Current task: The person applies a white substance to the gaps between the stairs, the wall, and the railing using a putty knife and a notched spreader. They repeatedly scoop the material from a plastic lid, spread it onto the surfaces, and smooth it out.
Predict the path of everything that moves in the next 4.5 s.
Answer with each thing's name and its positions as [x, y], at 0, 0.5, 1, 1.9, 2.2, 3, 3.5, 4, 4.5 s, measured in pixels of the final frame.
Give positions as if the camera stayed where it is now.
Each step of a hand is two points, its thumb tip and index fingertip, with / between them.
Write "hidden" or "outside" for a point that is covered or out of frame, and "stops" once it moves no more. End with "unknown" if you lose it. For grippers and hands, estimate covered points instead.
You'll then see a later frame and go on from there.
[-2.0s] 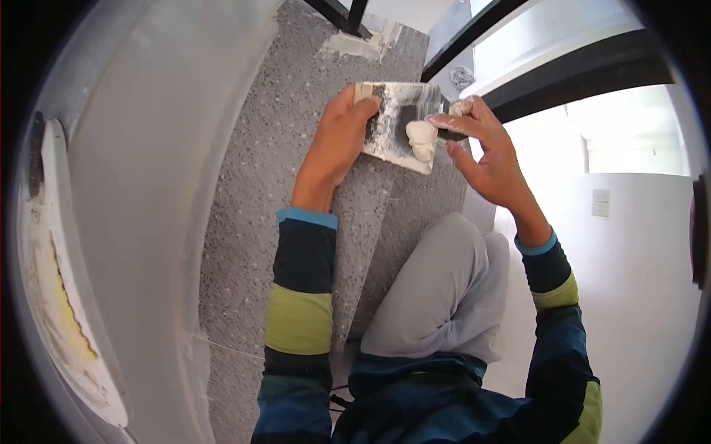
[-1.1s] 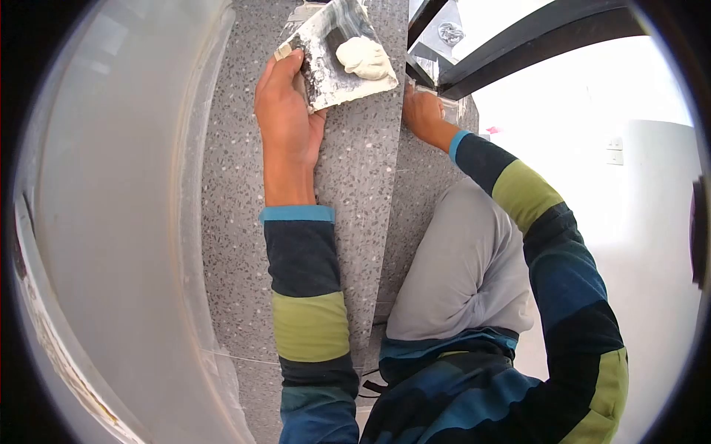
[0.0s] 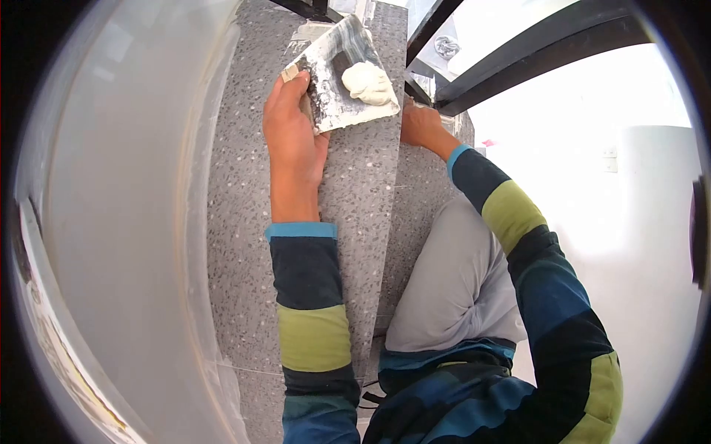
wide metal putty knife: [344, 78] [341, 78] [362, 92] [282, 157] [263, 171] [265, 164] [246, 152] [236, 154] [240, 152]
left hand: [299, 71]/[313, 57] [297, 72]/[311, 57] [324, 75]/[337, 60] [235, 145]/[252, 129] [222, 163]/[236, 144] [221, 161]/[234, 143] [204, 161]/[219, 145] [193, 164]/[207, 145] [193, 163]/[211, 144]
right hand: [408, 124]/[408, 105] [440, 127]/[423, 104] [450, 133]/[434, 110] [409, 185]/[361, 137] [340, 210]/[279, 187] [343, 168]/[257, 166] [314, 148]/[274, 114] [310, 48]/[294, 17] [303, 47]/[300, 27]

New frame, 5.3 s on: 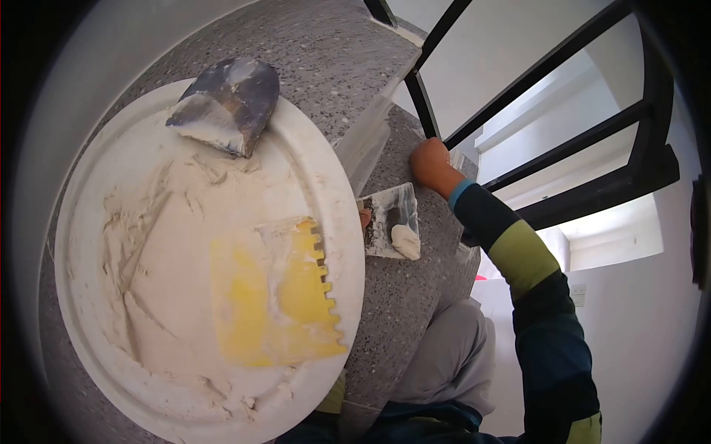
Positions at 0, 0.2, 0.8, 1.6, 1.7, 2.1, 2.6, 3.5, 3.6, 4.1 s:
left hand: [363, 208]/[373, 201] [363, 207]/[373, 200] [366, 209]/[375, 199] [365, 210]/[375, 201] [369, 211]/[379, 203] [378, 210]/[390, 204] [385, 215]/[394, 209] [378, 211]/[386, 202] stops
right hand: [427, 172]/[427, 166] [430, 168]/[431, 165] [446, 179]/[435, 156] [460, 189]/[438, 163] [457, 218]/[435, 176] [459, 250]/[440, 230] [456, 248]/[436, 237] [456, 176]/[455, 159] [456, 174]/[455, 158] [456, 178]/[453, 164]

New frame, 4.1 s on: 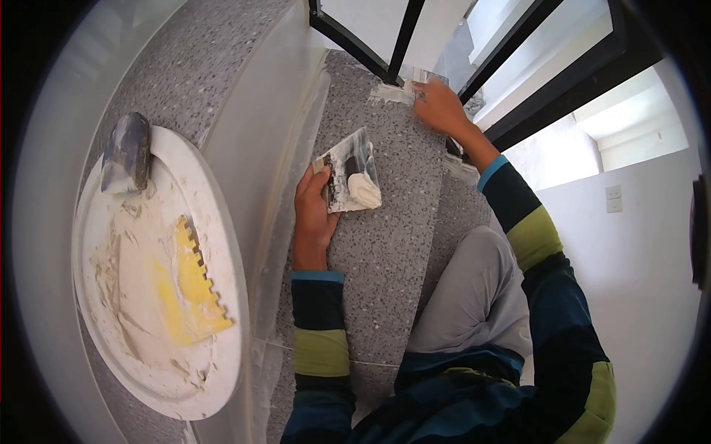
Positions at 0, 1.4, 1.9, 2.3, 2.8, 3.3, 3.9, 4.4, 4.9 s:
wide metal putty knife: [349, 173] [405, 257] [323, 359] [296, 400] [178, 415] [185, 410] [185, 410] [185, 409] outside
round white plastic lid with putty: [160, 274] [160, 274] [160, 274] [160, 274] [160, 274] [160, 274] [160, 274] [140, 285] [173, 354]
yellow notched spreader: [191, 284] [191, 284] [191, 284] [191, 284] [191, 284] [191, 284] [191, 284] [188, 287] [249, 374]
small dark gray pouch: [127, 154] [127, 154] [127, 154] [127, 154] [127, 154] [127, 154] [127, 154] [130, 155] [91, 199]
left hand: [325, 164]/[337, 152] [392, 257]/[399, 235] [305, 382]/[302, 365] outside/[275, 427] outside [335, 428]/[311, 434] [337, 423]/[309, 434] [334, 427]/[306, 439] outside
right hand: [418, 98]/[412, 84] [484, 296]/[476, 273] [474, 284]/[463, 271] [432, 304]/[406, 280] [444, 302]/[422, 287] [424, 324]/[388, 298] [435, 265]/[392, 232] [186, 226]/[201, 232] [267, 326]/[241, 289]

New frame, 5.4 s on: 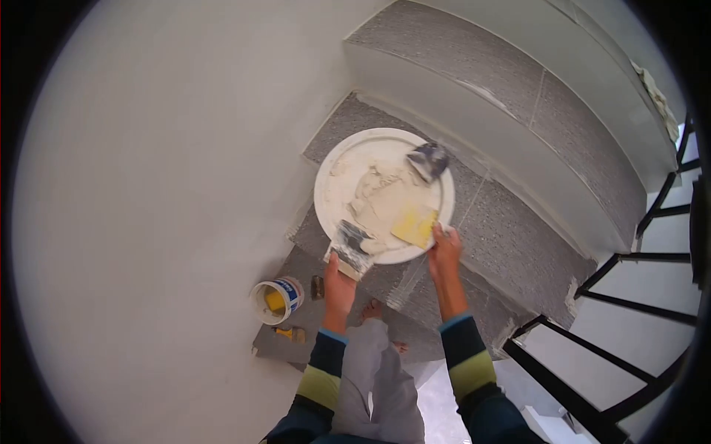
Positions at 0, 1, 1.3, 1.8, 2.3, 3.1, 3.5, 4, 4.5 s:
wide metal putty knife: [351, 249] [349, 222] [346, 219] [363, 227] [351, 235] [358, 226] [356, 232] [327, 227] [356, 262]
round white plastic lid with putty: [384, 195] [380, 178] stops
yellow notched spreader: [414, 226] [405, 203] [404, 202] [379, 236] [376, 169] [384, 201] [359, 235] [384, 247] [372, 253]
small dark gray pouch: [428, 162] [416, 149] stops
left hand: [328, 252]/[343, 237] [333, 230]/[335, 228] [331, 228]/[335, 222] [343, 244]/[340, 232] [332, 235]/[342, 224] [338, 227]/[350, 216] [330, 230]/[341, 222] [295, 244]/[296, 227] [333, 260]/[339, 252]
right hand: [438, 222]/[437, 219] [410, 209]/[426, 188] [413, 206]/[428, 186] [386, 227]/[381, 221] [389, 179]/[384, 170] [392, 205]/[391, 203] [378, 239]/[358, 227] [391, 250]/[389, 237] [384, 272]/[379, 255]

